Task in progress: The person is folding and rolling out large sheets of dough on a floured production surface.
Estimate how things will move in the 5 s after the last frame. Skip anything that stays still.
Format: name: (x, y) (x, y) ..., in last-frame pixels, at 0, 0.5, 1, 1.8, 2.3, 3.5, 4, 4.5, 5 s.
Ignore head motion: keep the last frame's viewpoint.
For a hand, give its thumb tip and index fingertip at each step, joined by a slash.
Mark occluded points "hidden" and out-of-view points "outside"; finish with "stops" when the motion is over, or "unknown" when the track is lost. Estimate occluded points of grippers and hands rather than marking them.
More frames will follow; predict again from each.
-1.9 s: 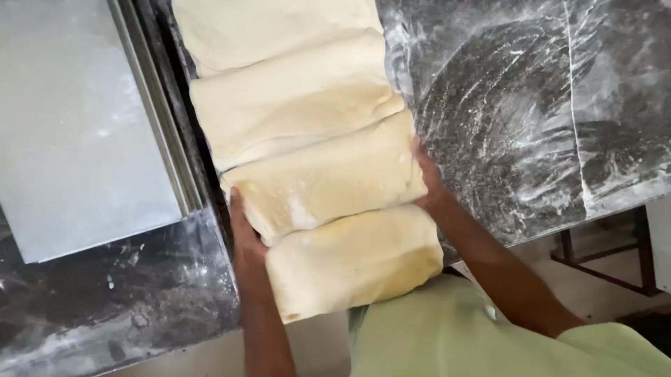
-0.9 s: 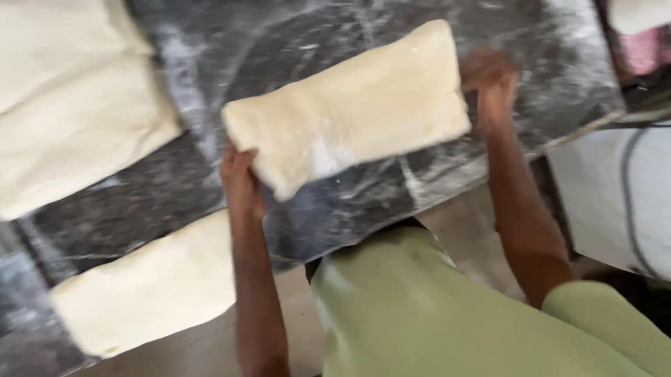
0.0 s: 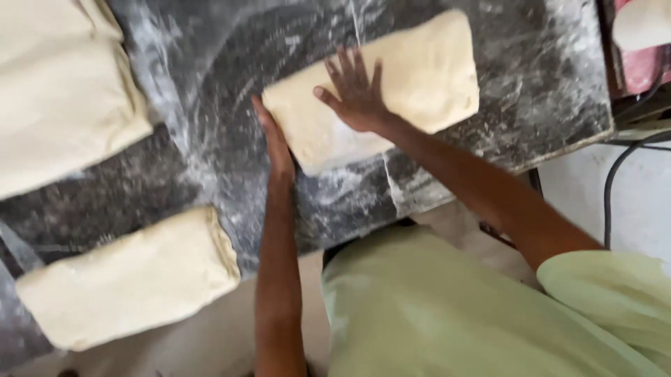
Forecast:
folded dough slab: (372, 92) (369, 80) (407, 79) (395, 84) (394, 84) (415, 121) (428, 99) (431, 100) outside
left hand: (264, 113)/(254, 93) (259, 102)/(262, 80) (301, 77)/(286, 77) (279, 93)/(277, 76) (255, 100)/(264, 74) (379, 161)/(350, 128) (350, 167)/(341, 163) (342, 146)/(348, 136) (220, 59)/(224, 56)
right hand: (318, 95)/(330, 58) (355, 68)/(372, 22) (446, 11)/outside (367, 78)/(373, 34) (278, 58)/(285, 32) (484, 188)/(494, 166) (530, 100)/(549, 81) (562, 75)/(517, 68) outside

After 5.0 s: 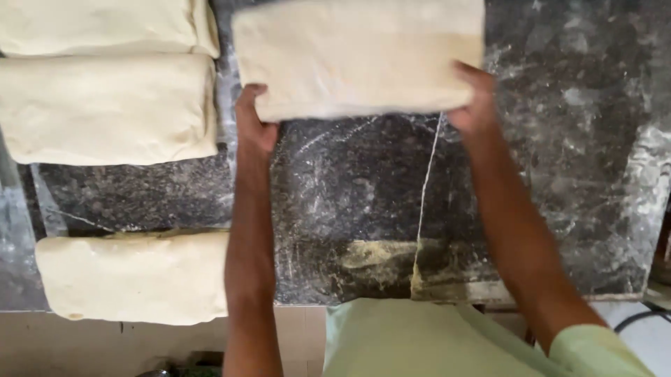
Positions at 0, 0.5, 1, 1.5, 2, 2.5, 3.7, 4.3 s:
folded dough slab: (359, 58) (412, 221) (465, 204) (514, 268) (504, 248) stops
long metal rolling pin: hidden hidden hidden hidden hidden (468, 34) (454, 210) (440, 214)
left hand: (259, 89)/(264, 84) (315, 270)/(313, 259) (349, 212)/(338, 194) (388, 254)/(367, 231) (350, 290)/(318, 271) (342, 349)/(324, 347) (262, 153)/(263, 153) (280, 183)/(278, 186)
right hand: (456, 68)/(442, 50) (490, 230)/(481, 210) (517, 195)/(511, 172) (592, 216)/(604, 203) (454, 27)/outside (440, 52)/(434, 11) (603, 148)/(610, 144) (579, 190)/(584, 193)

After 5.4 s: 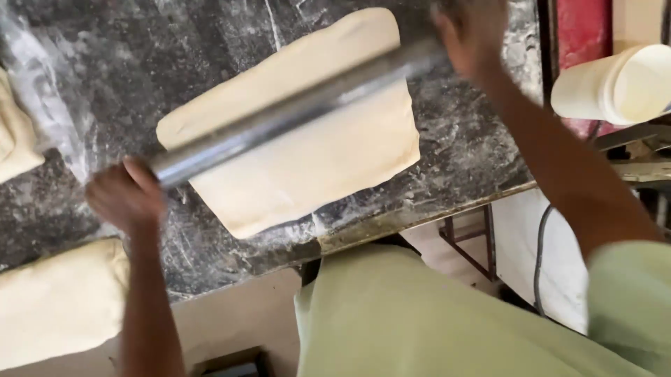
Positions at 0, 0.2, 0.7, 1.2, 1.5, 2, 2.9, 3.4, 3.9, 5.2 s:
long metal rolling pin: (299, 111) (350, 192) (316, 110) (303, 34) (307, 188) (305, 149) (322, 161) (296, 96) (291, 38) (336, 215)
left hand: (125, 154)/(133, 162) (184, 216)/(189, 213) (112, 128)/(116, 120) outside/(85, 12) (138, 204)/(148, 198) (121, 178)/(130, 173) (165, 200)/(148, 172) (85, 80)/(75, 73) (63, 10)/(70, 18) (193, 277)/(181, 248)

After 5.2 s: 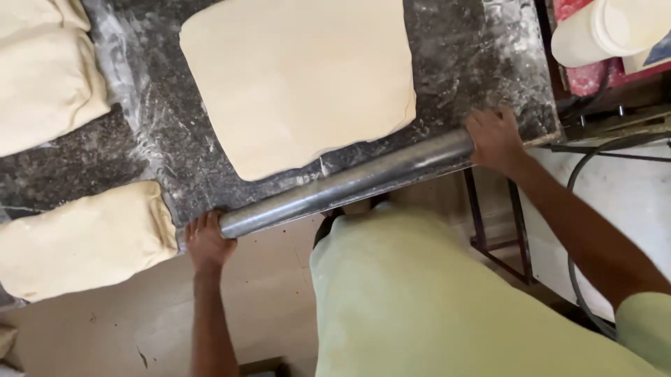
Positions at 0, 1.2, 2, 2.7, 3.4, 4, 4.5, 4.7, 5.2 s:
folded dough slab: (302, 79) (305, 72) (248, 100) (237, 107) (232, 97) (221, 108) (274, 105) (269, 106) (269, 106)
long metal rolling pin: (351, 183) (353, 188) (353, 188) (353, 188) (353, 188) (353, 188) (353, 188) (353, 188) (331, 196)
left hand: (227, 236)/(219, 210) (245, 126)/(249, 119) (350, 166)/(360, 164) (314, 134)/(315, 135) (308, 158)/(319, 153) (145, 140)/(144, 146) (196, 146)/(183, 144) (216, 140)/(200, 130) (243, 202)/(226, 179)
right hand: (476, 147)/(466, 121) (356, 69)/(356, 67) (593, 79)/(621, 61) (602, 54)/(631, 38) (412, 102)/(420, 83) (289, 104)/(312, 85) (364, 85)/(374, 70) (438, 102)/(453, 82) (448, 161)/(442, 132)

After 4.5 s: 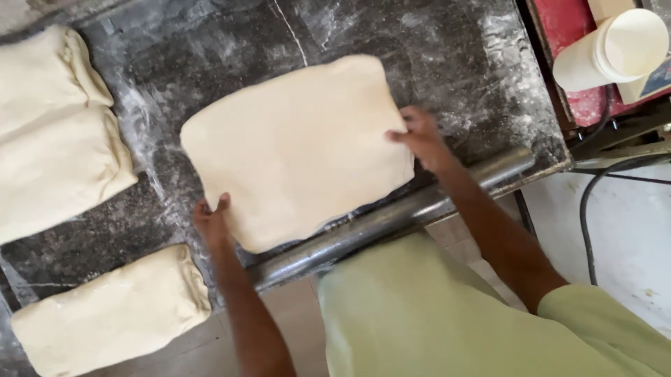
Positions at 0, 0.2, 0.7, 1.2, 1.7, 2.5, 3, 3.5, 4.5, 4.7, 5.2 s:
long metal rolling pin: (377, 222) (377, 222) (362, 233) (325, 252) (288, 168) (324, 141) (339, 138) (363, 137) (284, 147) (281, 150) (220, 169)
left hand: (224, 198)/(210, 197) (248, 195)/(231, 186) (282, 254)/(261, 231) (205, 222)/(211, 209) (274, 205)/(279, 181) (359, 149)/(358, 147) (374, 148)/(376, 145) (395, 133)/(395, 132) (205, 285)/(200, 275) (208, 284)/(204, 275) (205, 281)/(200, 268)
right hand: (391, 128)/(397, 112) (464, 137)/(476, 116) (475, 188)/(466, 161) (464, 286)/(468, 275) (325, 321)/(339, 291) (470, 175)/(499, 158) (462, 184)/(489, 161) (469, 183)/(492, 162) (260, 175)/(251, 161) (283, 179)/(273, 168) (211, 197)/(204, 184)

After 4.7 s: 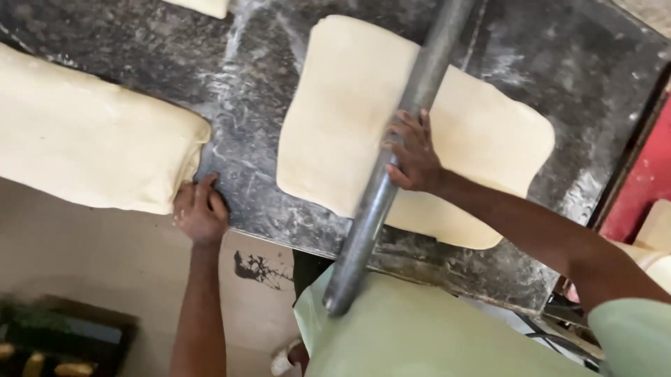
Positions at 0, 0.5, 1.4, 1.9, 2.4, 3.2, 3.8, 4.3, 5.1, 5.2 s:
long metal rolling pin: (404, 136) (340, 98) (379, 143) (402, 166) (428, 191) (488, 217) (479, 209) (387, 151) (263, 84) (243, 72)
left hand: (208, 185)/(212, 173) (209, 179)/(215, 163) (393, 164)/(393, 163) (419, 192)/(417, 188) (458, 212)/(455, 207) (491, 232)/(498, 230) (459, 201)/(486, 192) (219, 214)/(220, 205) (224, 226)/(200, 197) (202, 219)/(172, 191)
right hand: (381, 162)/(382, 144) (313, 118)/(319, 100) (457, 260)/(478, 244) (495, 299)/(523, 290) (494, 300)/(530, 292) (496, 307)/(532, 298) (497, 268)/(508, 242) (345, 151)/(350, 127) (229, 119)/(228, 97) (192, 88)/(194, 61)

